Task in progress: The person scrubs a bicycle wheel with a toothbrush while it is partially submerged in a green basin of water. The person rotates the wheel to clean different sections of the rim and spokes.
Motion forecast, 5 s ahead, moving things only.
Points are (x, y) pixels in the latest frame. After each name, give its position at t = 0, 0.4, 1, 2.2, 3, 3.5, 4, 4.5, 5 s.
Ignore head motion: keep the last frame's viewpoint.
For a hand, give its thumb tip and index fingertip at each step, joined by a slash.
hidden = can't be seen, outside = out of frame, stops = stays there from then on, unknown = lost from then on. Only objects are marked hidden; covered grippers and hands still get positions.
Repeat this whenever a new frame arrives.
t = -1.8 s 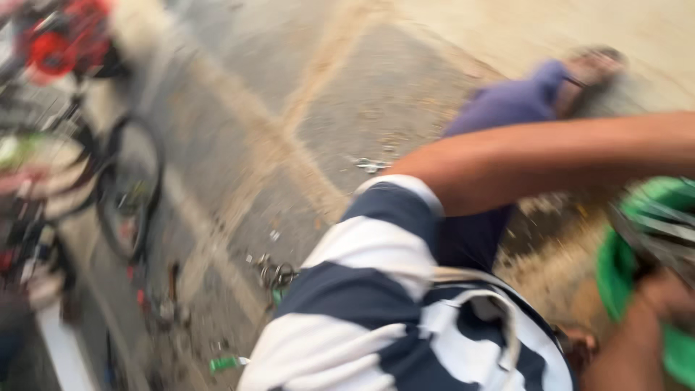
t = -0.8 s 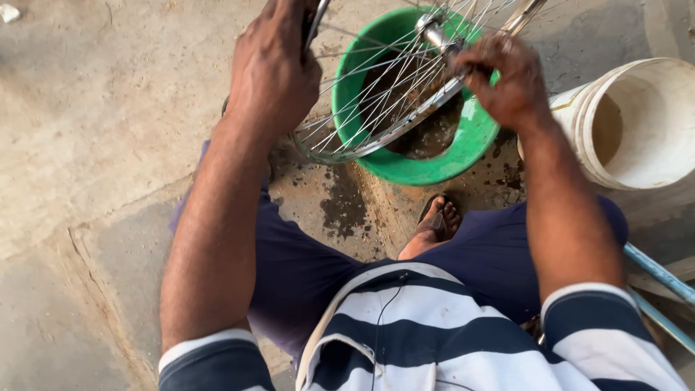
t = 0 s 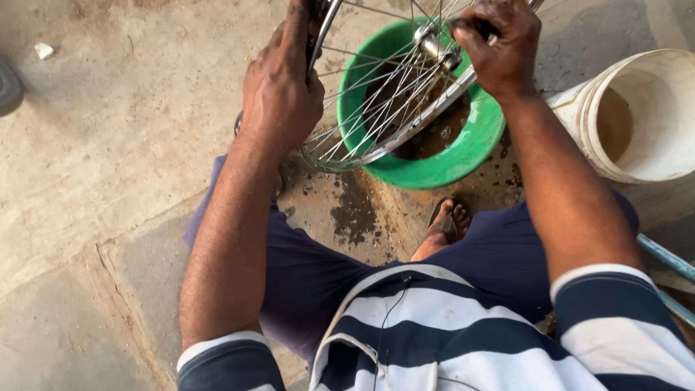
silver spoked bicycle wheel without tire: (424, 52) (437, 46) (444, 33) (454, 30) (449, 25) (444, 26) (422, 46) (405, 61) (412, 67)
small dark wet scrubbing rag: (469, 28) (478, 28) (465, 70) (498, 22) (458, 104) (443, 125) (471, 19) (445, 23) (453, 118)
left hand: (301, 74)/outside (299, 75)/outside (312, 62)/outside (337, 32)/outside (317, 26)/outside (334, 21)/outside (340, 16)/(317, 4) (344, 23)/(326, 19) (313, 87)/(299, 10)
right hand: (462, 33)/(464, 28) (472, 35)/(470, 34) (458, 82)/(464, 72) (495, 34)/(498, 24) (449, 118)/(456, 112) (455, 126)/(440, 109) (469, 14)/(457, 16) (450, 34)/(442, 44) (444, 130)/(445, 125)

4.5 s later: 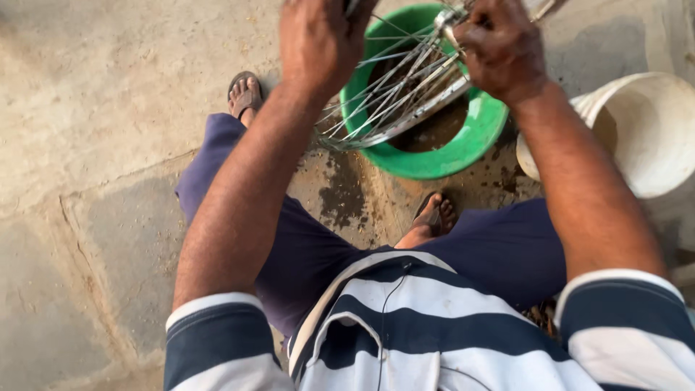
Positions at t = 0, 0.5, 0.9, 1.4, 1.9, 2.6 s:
silver spoked bicycle wheel without tire: (429, 52) (436, 59) (449, 50) (425, 51) (428, 48) (450, 45)
small dark wet scrubbing rag: (469, 24) (452, 123) (417, 170) (452, 44) (477, 19) (419, 143)
left hand: outside (330, 61)/outside (323, 48)/outside (345, 15)/(347, 18) (332, 15)/(333, 17) (318, 66)/outside
right hand: (471, 35)/(462, 45) (441, 133)/(442, 129) (433, 167)/(415, 155) (455, 45)/(447, 55) (480, 27)/(463, 37) (425, 156)/(418, 138)

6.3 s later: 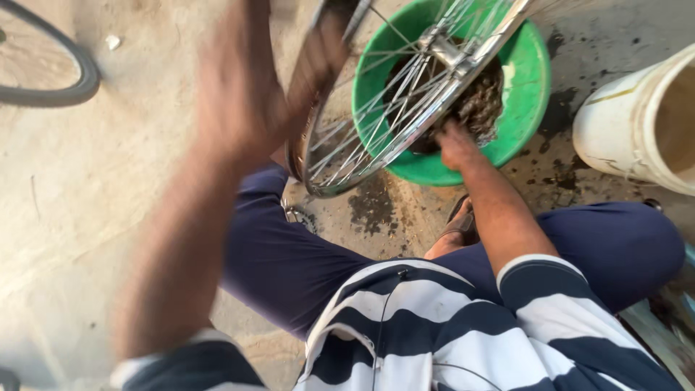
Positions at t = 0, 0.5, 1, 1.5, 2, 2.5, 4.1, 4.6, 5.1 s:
silver spoked bicycle wheel without tire: (429, 56) (379, 88) (382, 83) (385, 83) (418, 55) (404, 82) (365, 110) hidden hidden
small dark wet scrubbing rag: (441, 128) (420, 54) (440, 60) (457, 60) (472, 116) (449, 126) (437, 136) (419, 118) (442, 100)
left hand: (327, 38)/outside (291, 47)/(278, 50) (298, 47)/(277, 37) (293, 53)/(272, 34) (311, 80)/(264, 45) (302, 63)/(269, 43) (283, 99)/(278, 105) unknown
right hand: (447, 148)/(438, 128) (447, 66)/(428, 61) (449, 38)/(438, 55) (476, 39)/(466, 41) (455, 142)/(457, 119) (447, 130)/(444, 118) (436, 147)/(434, 136) (421, 120)/(419, 109) (445, 104)/(441, 91)

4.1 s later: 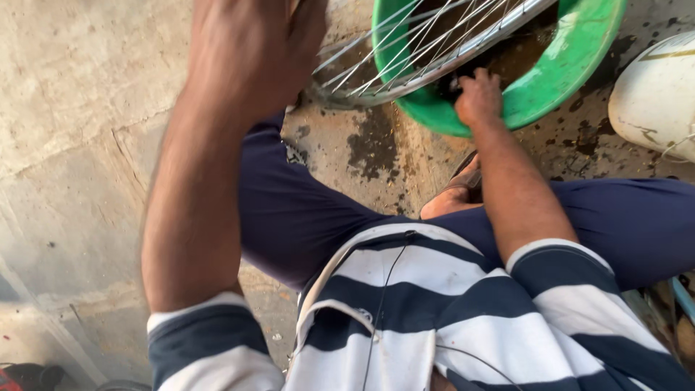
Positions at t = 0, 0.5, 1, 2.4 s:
silver spoked bicycle wheel without tire: (429, 27) hidden hidden (429, 42)
small dark wet scrubbing rag: (458, 85) (450, 58) (481, 40) (463, 54)
right hand: (455, 98)/(454, 84) (451, 62)/(452, 47) (482, 46)/(483, 28) (469, 60)/(454, 58)

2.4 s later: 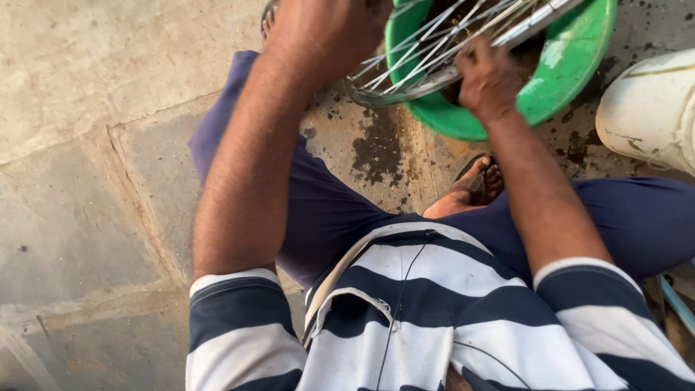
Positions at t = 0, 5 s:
silver spoked bicycle wheel without tire: (456, 27) (481, 26)
left hand: outside/(373, 2) outside

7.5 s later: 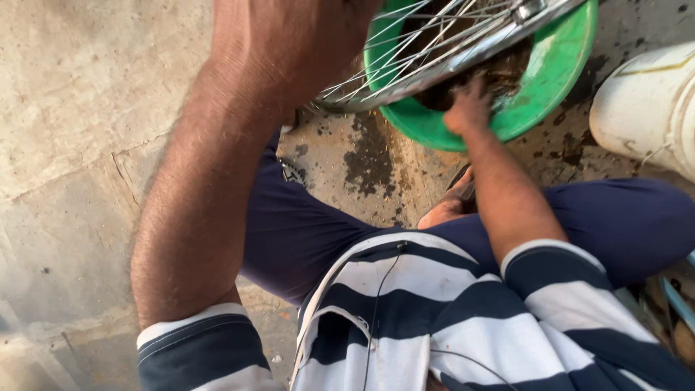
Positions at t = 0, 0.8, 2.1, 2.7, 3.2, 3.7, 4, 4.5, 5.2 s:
silver spoked bicycle wheel without tire: (453, 25) (452, 37) (446, 25) outside outside outside outside outside outside
small dark wet scrubbing rag: (463, 87) (421, 87) (430, 67) (442, 76) (452, 88) (477, 78) (499, 2) outside (499, 65)
right hand: (459, 113)/(456, 84) (424, 93)/(415, 91) (431, 75)/(421, 63) (438, 83)/(439, 68) (444, 106)/(452, 80) (475, 91)/(476, 63) outside/(505, 4) outside (497, 61)/(508, 60)

